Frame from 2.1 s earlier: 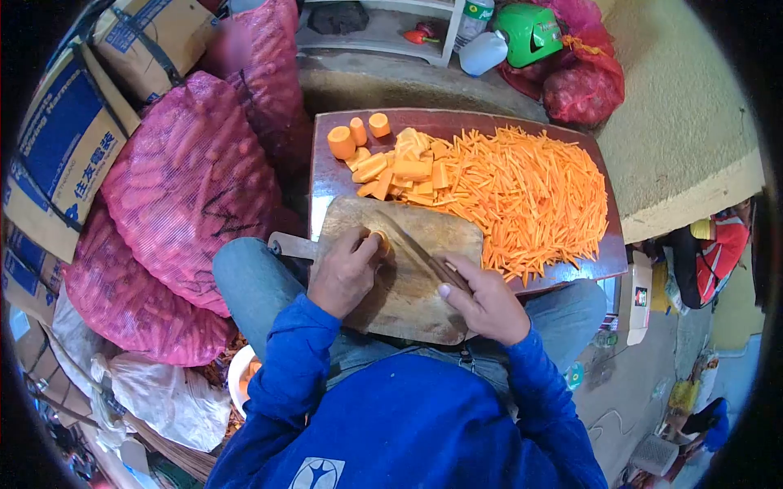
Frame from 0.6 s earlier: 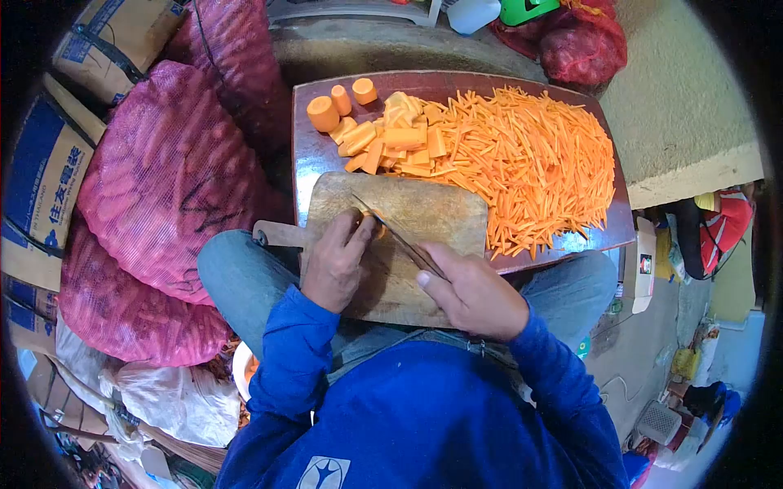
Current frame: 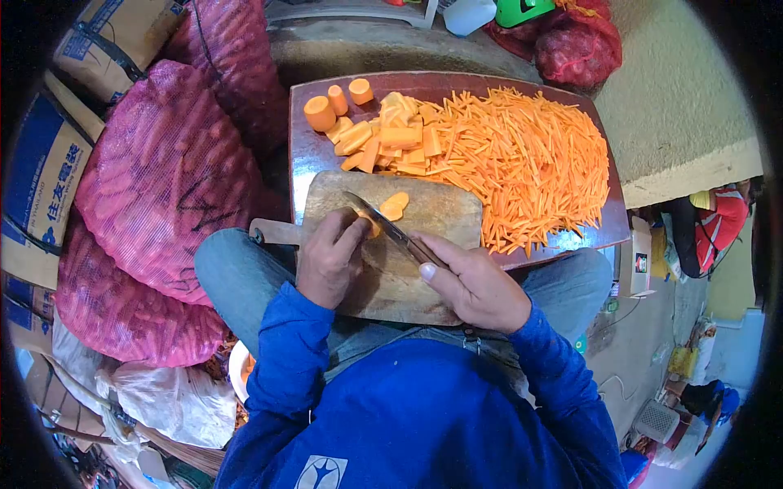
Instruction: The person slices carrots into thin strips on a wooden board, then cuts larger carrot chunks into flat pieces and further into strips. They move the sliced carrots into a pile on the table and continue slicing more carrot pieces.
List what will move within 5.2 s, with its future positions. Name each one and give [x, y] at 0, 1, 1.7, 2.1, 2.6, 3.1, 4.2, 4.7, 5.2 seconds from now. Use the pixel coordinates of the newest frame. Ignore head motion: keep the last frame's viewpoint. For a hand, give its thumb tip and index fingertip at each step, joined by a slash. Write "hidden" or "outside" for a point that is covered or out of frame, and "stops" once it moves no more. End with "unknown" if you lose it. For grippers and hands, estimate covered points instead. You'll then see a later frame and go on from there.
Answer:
cleaver with wooden handle: [396, 233] [400, 239] [376, 217] [379, 228] [376, 220] [377, 229] [380, 246] [443, 252] [434, 297]
left hand: [354, 242]/[365, 218] [348, 243]/[361, 221] [351, 240]/[359, 219] [351, 243]/[361, 221] [349, 243]/[357, 223] [347, 239]/[357, 222] [344, 243]/[351, 231] [359, 246]/[362, 214] [363, 240]/[363, 214]
right hand: [425, 269]/[411, 239] [425, 270]/[409, 234] [395, 242]/[389, 230] [398, 260]/[396, 246] [400, 247]/[396, 237] [386, 252]/[394, 244] [394, 268]/[403, 258] [459, 289]/[450, 273] [457, 329]/[449, 302]

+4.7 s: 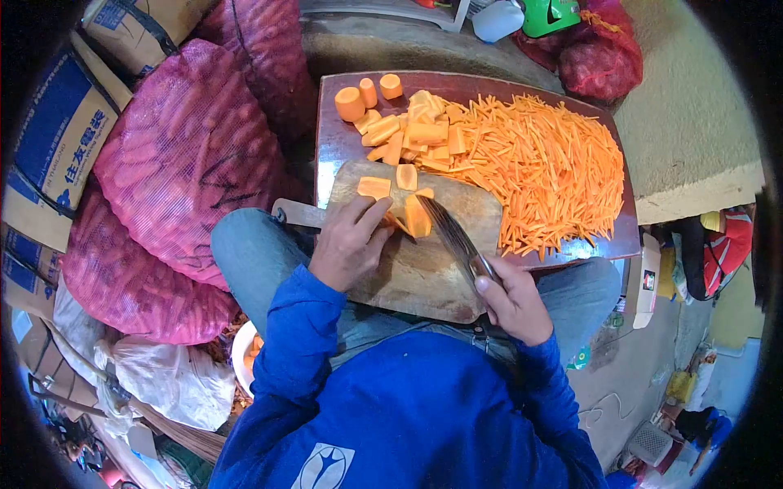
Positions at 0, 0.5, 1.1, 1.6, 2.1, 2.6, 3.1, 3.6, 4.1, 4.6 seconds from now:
cleaver with wooden handle: [462, 244] [454, 288] [452, 262] [438, 288] [449, 231] [467, 187] [443, 255] [441, 267] [428, 260] [409, 231]
peeled carrot chunk: [388, 220] [389, 217] [390, 213] [348, 210] [379, 247] [381, 243] [391, 236] stops
bunch of flat carrot slices: [407, 199] [407, 199] [407, 199] [407, 199] [429, 190] [447, 166] [463, 165] stops
left hand: [381, 233]/[387, 201] [385, 228]/[388, 202] [385, 215]/[381, 212] [342, 205]/[338, 211] [376, 243]/[373, 243] [382, 236]/[371, 241] [388, 241]/[382, 226] [389, 244]/[380, 227] [390, 245]/[384, 231] [384, 241]/[380, 228]
right hand: [475, 282]/[468, 266] [471, 320]/[464, 294] [465, 294]/[461, 269] [455, 314]/[453, 295] [460, 251]/[461, 244] [473, 210]/[476, 204] [458, 283]/[450, 260] [458, 306]/[453, 274] [446, 303]/[443, 273] [429, 261]/[425, 241]

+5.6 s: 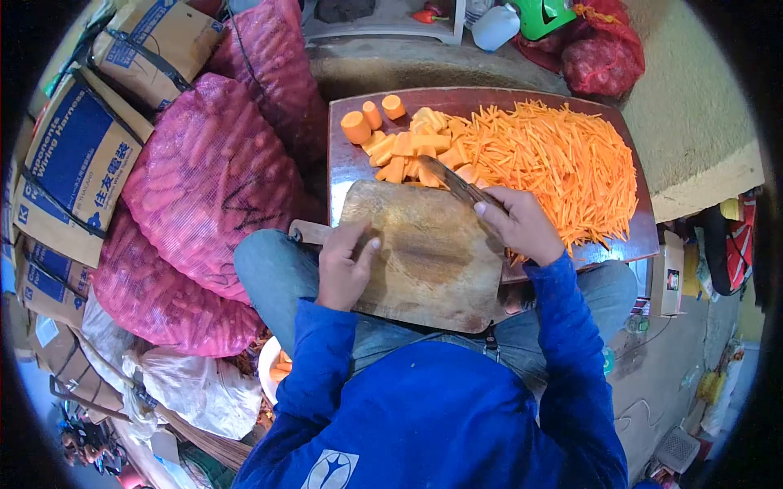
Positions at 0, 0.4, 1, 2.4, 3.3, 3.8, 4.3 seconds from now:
cleaver with wooden handle: [460, 187] [480, 207] [450, 213] [453, 221] stops
left hand: [375, 245]/[367, 222] [387, 252]/[387, 236] [386, 246]/[385, 229] [361, 248]/[353, 228] [295, 284]/[275, 265] [275, 263]/[257, 246] [306, 280]/[293, 264]
right hand: [478, 208]/[478, 205] [513, 220]/[509, 216] [478, 249]/[475, 223] unknown

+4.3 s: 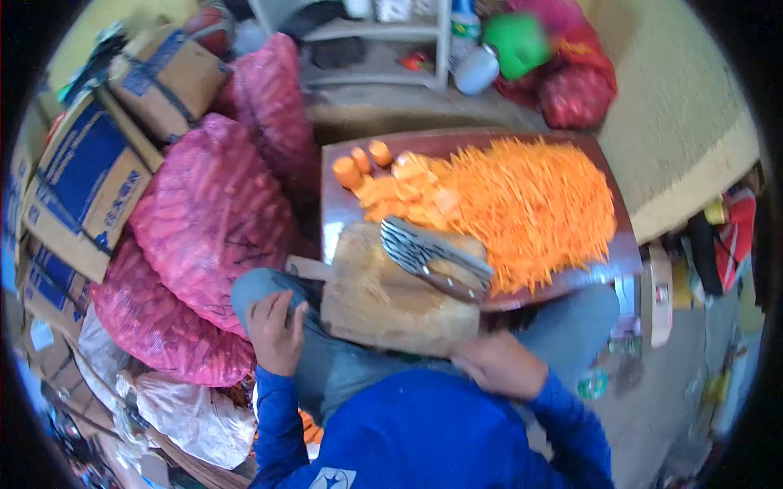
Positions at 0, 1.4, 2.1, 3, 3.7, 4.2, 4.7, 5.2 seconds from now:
left hand: [301, 309]/[290, 293] [402, 350]/[400, 341] [457, 448]/[481, 419] [456, 435]/[477, 414] [461, 428]/[481, 413] [465, 436]/[485, 426] [409, 390]/[420, 371] [409, 275]/[412, 264]
right hand: [457, 366]/[454, 360] [329, 281]/[335, 279] [303, 406]/[289, 399] [287, 434]/[277, 426] [284, 430]/[277, 424] [293, 421]/[287, 411] [454, 376]/[445, 364] [582, 399]/[564, 416]

